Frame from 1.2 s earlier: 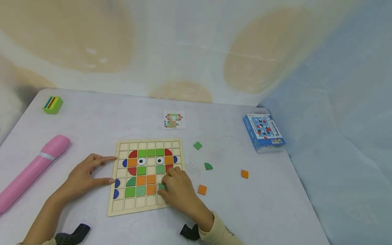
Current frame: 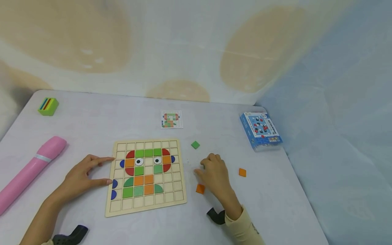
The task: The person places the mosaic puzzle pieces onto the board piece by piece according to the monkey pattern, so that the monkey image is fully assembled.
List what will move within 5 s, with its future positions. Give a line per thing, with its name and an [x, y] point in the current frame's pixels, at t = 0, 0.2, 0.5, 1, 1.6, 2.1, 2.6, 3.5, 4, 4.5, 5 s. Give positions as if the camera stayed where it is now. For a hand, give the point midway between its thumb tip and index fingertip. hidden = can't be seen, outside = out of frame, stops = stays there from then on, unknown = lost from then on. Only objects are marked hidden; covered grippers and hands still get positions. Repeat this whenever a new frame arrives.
green quarter-circle tile: [206, 165] [206, 165] [205, 165] [207, 165] [195, 167] [142, 191] [116, 206] stops
right hand: [198, 169] [207, 168] [208, 167] [208, 170] [197, 171] [146, 195] [119, 206] [115, 205] [115, 207] [187, 187] [196, 190]

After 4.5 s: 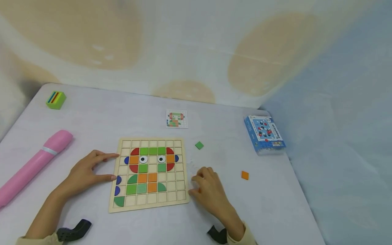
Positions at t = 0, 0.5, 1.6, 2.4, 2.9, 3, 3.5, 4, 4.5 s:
orange square tile: [200, 188] [197, 187] [130, 201] stops
green square tile: [199, 145] [199, 145] [199, 145] [200, 145] [197, 152] [194, 155] [147, 192] [140, 199] [141, 199]
right hand: [190, 187] [199, 190] [135, 202] [201, 149] [198, 152] [195, 156] [150, 192] [144, 202] [165, 189]

